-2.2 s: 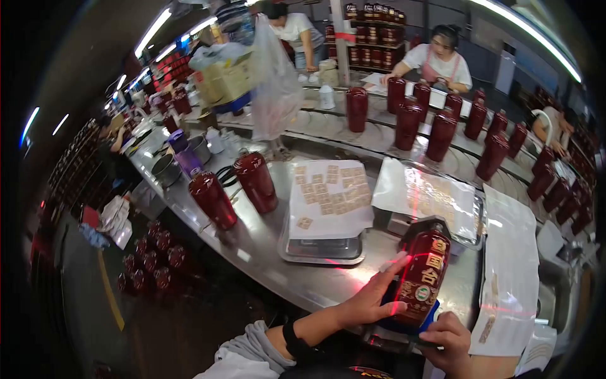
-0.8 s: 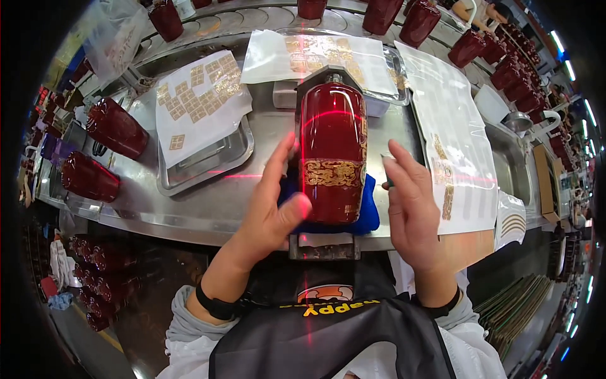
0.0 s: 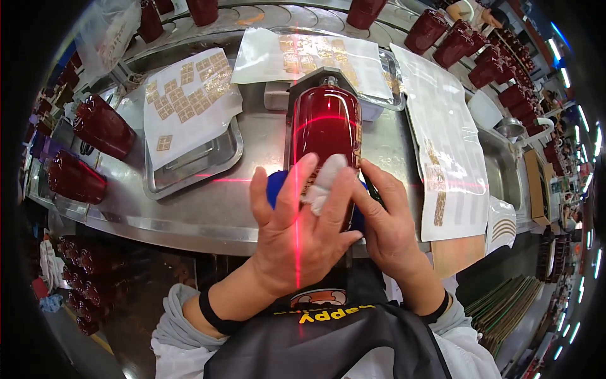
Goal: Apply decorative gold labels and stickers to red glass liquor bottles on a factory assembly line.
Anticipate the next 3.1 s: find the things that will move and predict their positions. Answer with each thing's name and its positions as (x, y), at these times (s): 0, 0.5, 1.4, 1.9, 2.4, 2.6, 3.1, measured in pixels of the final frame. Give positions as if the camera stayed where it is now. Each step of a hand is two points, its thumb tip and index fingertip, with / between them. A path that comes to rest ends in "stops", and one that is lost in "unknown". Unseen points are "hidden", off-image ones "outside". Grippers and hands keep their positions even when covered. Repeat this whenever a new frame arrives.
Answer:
red glass liquor bottle with gold labels: (326, 142) (325, 157) stops
green plastic squeegee: (369, 187) (372, 187) (378, 177) (383, 170) (379, 161) (385, 158) (386, 187)
left hand: (359, 234)/(336, 172) (329, 231)/(288, 145) (327, 230)/(288, 147) (327, 230)/(293, 147) unknown
right hand: (364, 210)/(349, 178) (364, 210)/(347, 181) (368, 204)/(360, 169) (352, 205)/(367, 188) (354, 197)/(365, 181) (360, 190)/(366, 167) (366, 189)/(370, 181)

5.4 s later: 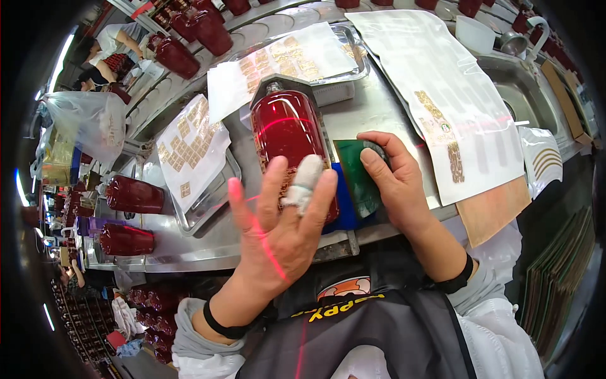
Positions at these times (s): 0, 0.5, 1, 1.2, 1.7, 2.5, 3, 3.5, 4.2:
red glass liquor bottle with gold labels: (292, 147) (294, 144) (287, 150) (290, 150) (290, 159) (279, 167) (292, 163) (290, 161) (287, 163)
green plastic squeegee: (360, 173) (370, 168) (375, 161) (370, 165) (377, 160) (388, 157) (379, 163) stops
left hand: (311, 213)/(327, 176) (328, 207)/(341, 174) (332, 219)/(333, 187) (328, 221)/(327, 195) (314, 221)/(283, 198) (305, 230)/(288, 205) (310, 222)/(287, 203) stops
right hand: (365, 153)/(359, 141) (372, 156)/(366, 140) (376, 146)/(366, 141) (368, 150)/(361, 148) (374, 153)/(372, 155) (382, 157)/(378, 151) (375, 159)/(371, 156) stops

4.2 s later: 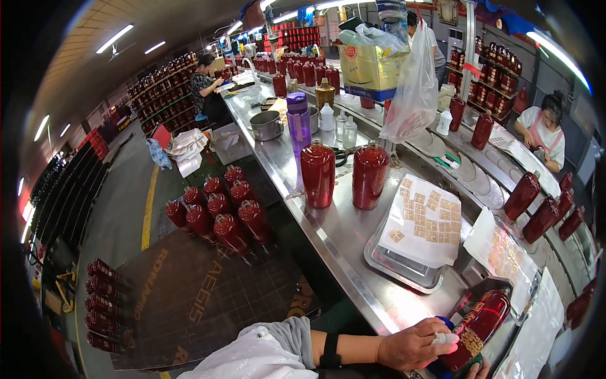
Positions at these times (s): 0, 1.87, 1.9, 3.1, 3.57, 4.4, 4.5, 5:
green plastic squeegee: (473, 365) (474, 356) (481, 356) (440, 376) (458, 369) outside (465, 375) (456, 374)
left hand: (434, 355)/(457, 345) (438, 368)/(475, 320) (438, 368)/(474, 320) (434, 359)/(475, 311) (435, 364)/(474, 311) (434, 366)/(466, 312) (448, 350)/(463, 304) (455, 343)/(465, 307)
right hand: (477, 363)/(473, 360) (479, 354)/(483, 348) (480, 353)/(485, 347) outside/(453, 378) outside/(467, 370) outside/(455, 378) outside/(470, 370) outside/(463, 371)

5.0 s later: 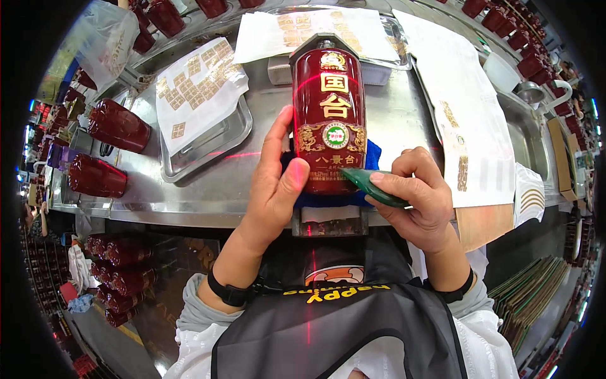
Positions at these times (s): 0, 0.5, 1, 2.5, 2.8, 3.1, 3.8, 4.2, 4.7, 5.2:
green plastic squeegee: (373, 187) (367, 185) (359, 184) (375, 177) (365, 208) (367, 190) (375, 191) (344, 168) (341, 210) (360, 144)
left hand: (311, 162)/(291, 111) (306, 160)/(291, 111) (308, 161)/(292, 114) (313, 199)/(308, 165) (307, 194)/(292, 162) (281, 171)/(274, 141) (304, 161)/(287, 131) (334, 193)/(294, 122) (337, 194)/(290, 117) (342, 195)/(294, 111)
right hand: (372, 204)/(374, 180) (370, 197)/(372, 178) (374, 207)/(366, 188) (381, 179)/(387, 158) (377, 224)/(373, 204) (374, 209)/(373, 188) (374, 204)/(379, 185) (367, 191)/(352, 168) (360, 220)/(339, 197) (358, 169)/(344, 141)

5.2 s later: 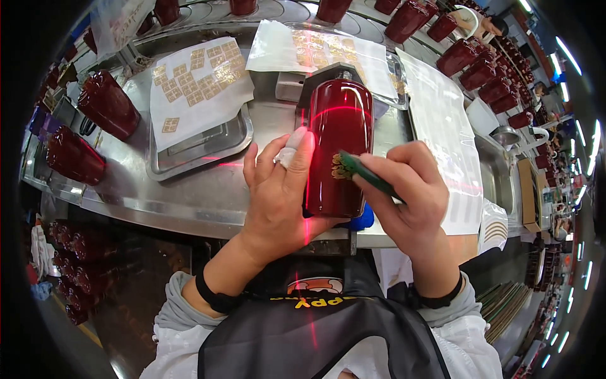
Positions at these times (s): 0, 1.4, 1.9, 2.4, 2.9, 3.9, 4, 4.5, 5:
red glass liquor bottle with gold labels: (338, 146) (294, 132) (284, 130) (273, 127) (271, 130) (266, 124) (266, 125) (257, 122) (290, 139)
green plastic squeegee: (367, 175) hidden hidden hidden hidden hidden hidden (474, 257) (478, 259)
thin curved gold decal strip: hidden (490, 236) (490, 236) (491, 239) (485, 239) (489, 240) (488, 240) (484, 239) (484, 248)
left hand: (333, 218)/(308, 133) (283, 201)/(260, 142) (271, 194)/(254, 141) (261, 191)/(244, 141) (259, 194)/(243, 145) (253, 187)/(248, 144) (253, 185)/(246, 143) (251, 187)/(233, 137) (286, 209)/(263, 141)
right hand: (359, 197)/(357, 172) (490, 234)/(488, 225) (487, 247)/(489, 236) (491, 246)/(493, 236) (495, 232)/(492, 224) (490, 247)/(491, 239) (489, 248)/(490, 242) (484, 237)/(478, 244) (486, 251)/(482, 254)

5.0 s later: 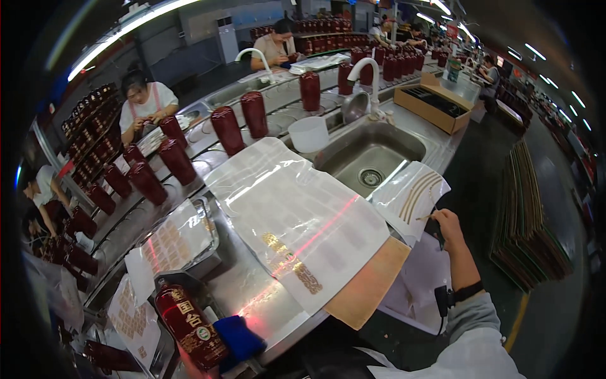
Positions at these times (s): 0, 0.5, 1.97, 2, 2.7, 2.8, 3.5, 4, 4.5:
red glass liquor bottle with gold labels: (189, 324) (202, 320) (185, 323) (185, 323) (185, 323) (185, 323) (185, 323) (189, 328) (189, 327)
green plastic squeegee: (434, 228) (351, 267) hidden hidden (242, 344) (240, 344) (245, 337) (239, 341) (237, 336)
thin curved gold decal strip: (426, 218) (338, 229) (221, 315) (218, 315) (216, 361) (217, 363) (220, 355) (214, 359) (218, 361)
left hand: (212, 367)/(179, 336) (236, 358)/(182, 335) (208, 328)/(206, 324) (206, 328)/(204, 324) (211, 366)/(207, 366) (211, 367)/(207, 366) (207, 364)/(200, 361) (219, 360)/(182, 340) (214, 367)/(211, 366)
right hand: (433, 214)/(432, 220) (345, 239)/(341, 241) (245, 303)/(243, 300) (250, 298)/(248, 295) (231, 358)/(236, 353) (232, 357)/(236, 352) (237, 348)/(241, 343) (232, 354)/(236, 348) (235, 355)/(239, 350)

